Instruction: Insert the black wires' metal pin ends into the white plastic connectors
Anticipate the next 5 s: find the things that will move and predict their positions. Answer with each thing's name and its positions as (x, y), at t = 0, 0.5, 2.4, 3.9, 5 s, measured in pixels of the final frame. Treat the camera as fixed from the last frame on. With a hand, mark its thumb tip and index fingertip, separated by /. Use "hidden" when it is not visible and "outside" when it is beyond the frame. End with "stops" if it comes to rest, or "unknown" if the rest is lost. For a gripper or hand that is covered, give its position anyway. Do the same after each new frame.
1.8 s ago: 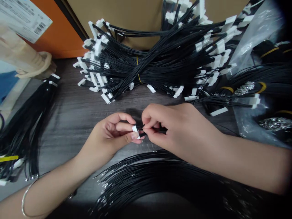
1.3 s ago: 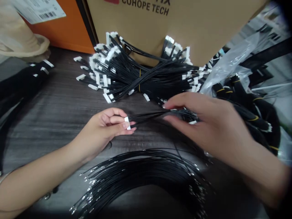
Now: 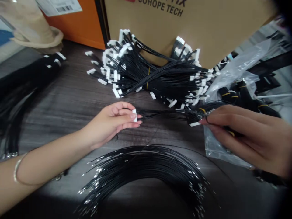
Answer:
right hand: (214, 131)/(202, 128) (152, 147)/(147, 143) (139, 140)/(133, 134) (150, 123)/(149, 125) (129, 152)/(127, 157)

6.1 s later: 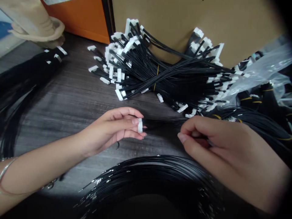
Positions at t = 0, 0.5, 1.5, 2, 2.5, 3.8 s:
black wire with metal pins: (179, 134) (174, 134) (156, 132) (147, 133) hidden hidden
black wire with metal pins: hidden hidden hidden hidden (135, 170) (148, 130)
left hand: (140, 122)/(144, 118) (144, 132)/(143, 123) stops
right hand: (182, 138)/(188, 148) (177, 136)/(181, 144) (164, 133)/(160, 137) (154, 134)/(153, 138) (142, 169)/(142, 174) (155, 131)/(152, 133)

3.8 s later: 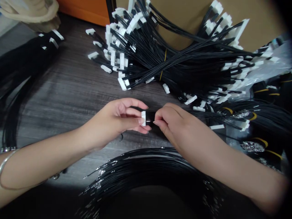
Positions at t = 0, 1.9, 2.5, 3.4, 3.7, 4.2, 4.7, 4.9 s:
white connector with attached black wires: (144, 119) (138, 112) (138, 110) stops
black wire with metal pins: hidden hidden (169, 151) (167, 148) (167, 145) (168, 144) (166, 144) (165, 144)
left hand: (148, 122)/(148, 110) (145, 110)/(143, 121) (146, 108)/(144, 114) (144, 107)/(142, 113) (145, 107)/(143, 113) (145, 110)/(147, 106) (142, 109)/(147, 105) (142, 109)/(147, 104)

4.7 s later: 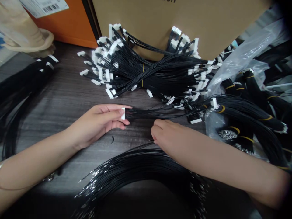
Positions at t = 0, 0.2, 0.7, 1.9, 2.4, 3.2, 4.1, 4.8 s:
white connector with attached black wires: (123, 114) (123, 114) (125, 116) (132, 126) (132, 125) (131, 127) (131, 128) (130, 125)
black wire with metal pins: (153, 142) (151, 142) (154, 139) (153, 119) (137, 123) (136, 124) (137, 124) hidden
left hand: (127, 113)/(132, 109) (126, 113)/(132, 109) (129, 116)/(133, 111) (135, 125)/(137, 121) (134, 126)/(136, 120) (136, 127)/(137, 123) (132, 124)/(136, 122) (132, 121)/(133, 119)
right hand: (165, 141)/(157, 142) (159, 140)/(155, 144) (161, 136)/(158, 143) (146, 123)/(145, 130) (146, 120)/(144, 125) (143, 122)/(141, 126) (142, 122)/(141, 127) (127, 158)/(125, 163)

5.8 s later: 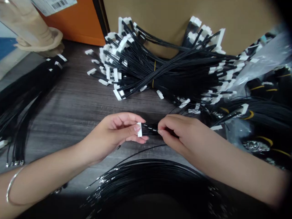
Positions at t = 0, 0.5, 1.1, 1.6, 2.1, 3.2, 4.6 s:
white connector with attached black wires: (140, 130) (141, 132) (142, 134) (143, 135) (143, 137) (144, 138) (144, 140)
black wire with metal pins: (157, 130) (169, 135) (167, 137) (167, 135) (167, 136) (164, 137) (164, 134)
left hand: (143, 128)/(146, 123) (144, 131)/(148, 126) (146, 133)/(150, 128) (146, 134)/(150, 128) (146, 136)/(150, 130) (145, 138)/(149, 132) (147, 140)/(152, 132)
right hand: (161, 131)/(163, 138) (162, 134)/(164, 140) (158, 134)/(159, 142) (159, 135)/(160, 144) (157, 134)/(158, 143) (154, 134)/(152, 142) (155, 135)/(152, 142)

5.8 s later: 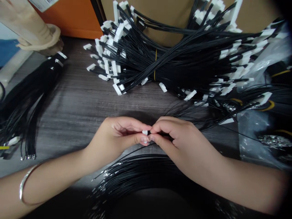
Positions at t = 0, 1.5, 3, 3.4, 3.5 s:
white connector with attached black wires: (146, 133) (142, 122) (143, 124) (138, 118) (139, 118)
left hand: (149, 138)/(154, 131) (145, 125)/(149, 115) (146, 126)/(151, 117) (140, 119)/(144, 111) (140, 119)/(144, 111)
right hand: (153, 134)/(152, 142) (162, 151)/(154, 151) (157, 137)/(153, 135) (122, 160)/(121, 164) (123, 158)/(122, 161)

